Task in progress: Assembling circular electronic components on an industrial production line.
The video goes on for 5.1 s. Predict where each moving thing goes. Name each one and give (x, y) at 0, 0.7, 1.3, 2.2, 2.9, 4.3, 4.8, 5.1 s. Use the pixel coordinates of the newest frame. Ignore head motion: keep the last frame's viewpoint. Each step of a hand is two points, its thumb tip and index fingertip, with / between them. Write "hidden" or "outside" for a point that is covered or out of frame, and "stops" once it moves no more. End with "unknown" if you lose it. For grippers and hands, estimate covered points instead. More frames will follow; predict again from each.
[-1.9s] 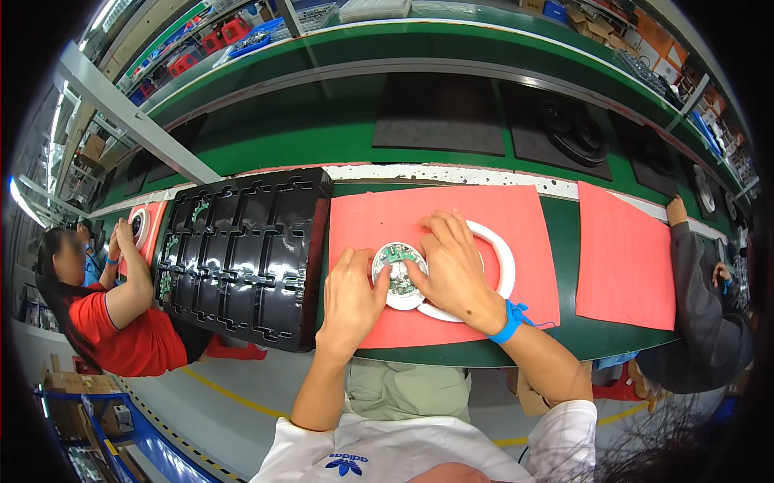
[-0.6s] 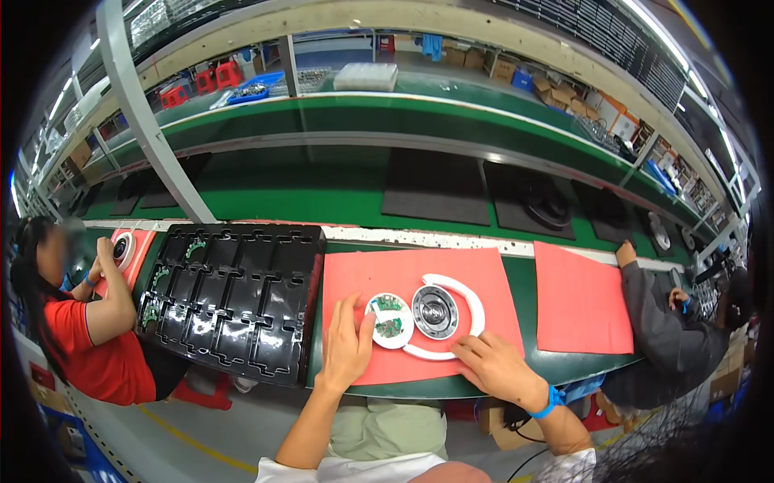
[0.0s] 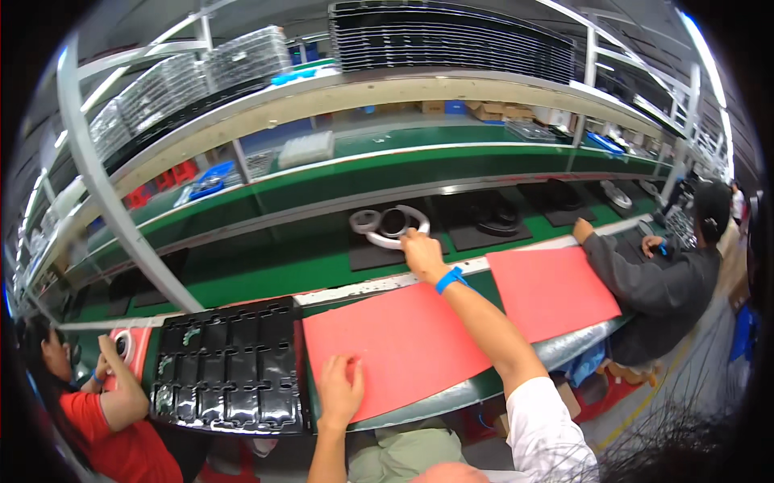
white headphones with open earcup: (392, 226) (447, 223) stops
left hand: (356, 362)/(352, 358) (394, 377)/(375, 343) (389, 374)/(371, 346) (382, 378)/(367, 352) (381, 379)/(366, 352) unknown
right hand: (409, 246)/(406, 244) (408, 290)/(409, 285) (399, 293)/(399, 293) (396, 303)/(395, 299) stops

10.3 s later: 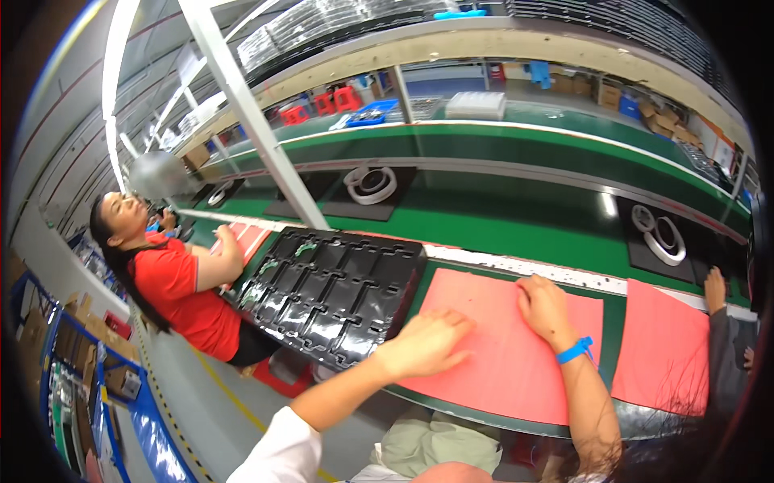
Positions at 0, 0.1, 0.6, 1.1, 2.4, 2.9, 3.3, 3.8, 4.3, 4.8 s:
left hand: (468, 352)/(473, 323) (481, 320)/(483, 294) (510, 239)/(506, 227) (512, 247)/(509, 234) (529, 261)/(530, 261) (529, 260)/(529, 262) (530, 262)/(531, 263) (530, 261)/(530, 262) (525, 262)/(526, 262) (533, 260)/(533, 261)

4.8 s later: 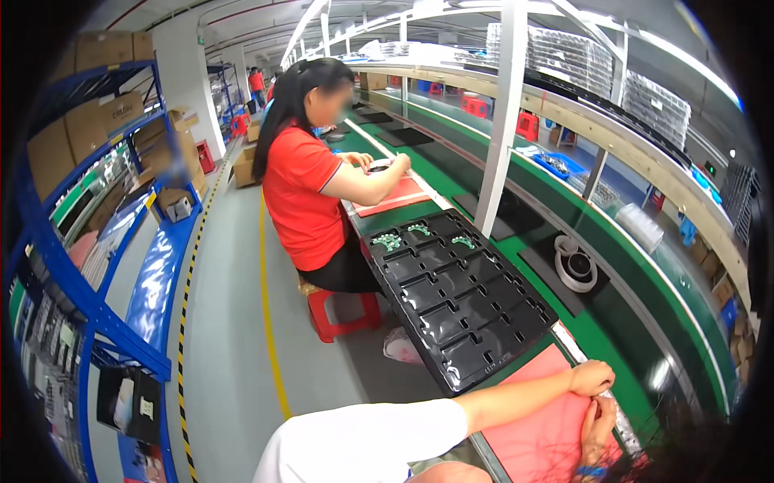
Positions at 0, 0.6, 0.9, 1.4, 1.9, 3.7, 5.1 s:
white headphones with open earcup: (576, 263) (576, 263) (576, 263) (587, 279) (595, 285) (566, 435) (550, 425)
left hand: (607, 388)/(606, 388) (611, 381)/(612, 381) (609, 342)/(613, 333) (558, 287)/(573, 270) (572, 296)/(574, 290) (524, 434)/(533, 445) (460, 247)/(466, 235)
right hand: (594, 405)/(595, 401) (596, 407)/(598, 403) (597, 398)/(599, 394) (582, 402)/(581, 399) (588, 399)/(587, 396) (588, 420)/(600, 412) (590, 429)/(595, 417)

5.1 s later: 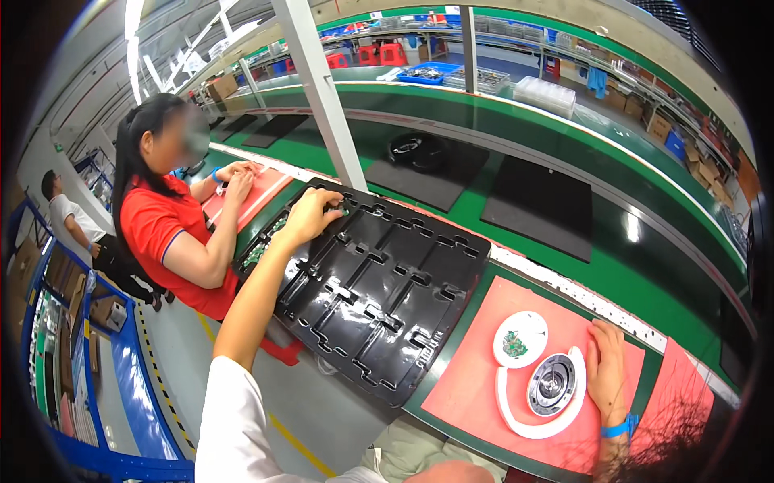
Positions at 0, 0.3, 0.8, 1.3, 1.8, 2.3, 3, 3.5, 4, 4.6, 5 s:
white headphones with open earcup: (541, 377) (541, 377) (541, 377) (541, 377) (541, 377) (537, 381) (536, 393) (536, 402) (529, 404) stops
small curved green circuit board: (337, 208) (340, 207) (423, 270) (553, 374) (556, 371) (574, 334) (578, 333) (577, 334) (577, 334) (557, 345) (517, 360)
left hand: (339, 215)/(340, 198) (341, 216)/(341, 200) (398, 337)/(403, 330) (539, 377)/(548, 361) (546, 378)/(558, 359) (517, 382)/(517, 335) (508, 390)/(510, 359) (509, 400)/(513, 360) (496, 368)/(502, 357) (489, 388)/(495, 379) (491, 390)/(494, 384)
right hand: (594, 347)/(594, 331) (593, 347)/(594, 330) (595, 349)/(597, 334) (580, 375)/(594, 358) (562, 386)/(567, 380) (581, 355)/(587, 351) (582, 359)/(587, 353) (581, 359)/(588, 350) (581, 360)/(586, 353) (569, 372)/(572, 364) (530, 393)/(527, 378)

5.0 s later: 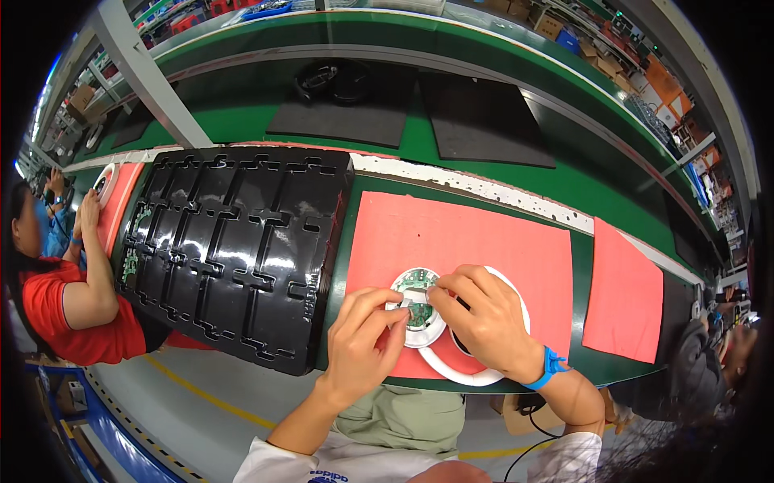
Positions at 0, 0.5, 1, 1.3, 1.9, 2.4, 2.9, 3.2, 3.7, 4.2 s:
left hand: (400, 319)/(400, 312) (403, 320)/(400, 312) (396, 319)/(398, 314) (395, 318)/(397, 313) (394, 291)/(394, 263) (399, 290)/(392, 278) (400, 292)/(396, 275) (400, 295)/(394, 280) (401, 289)/(393, 272) (407, 281)/(399, 274)
right hand: (447, 311)/(437, 296) (433, 309)/(431, 287) (426, 301)/(421, 281) (424, 296)/(420, 280) (429, 298)/(449, 286) (428, 295)/(447, 293) (429, 298)/(450, 293) (435, 300)/(450, 298) (437, 291)/(448, 280) (440, 300)/(438, 289)

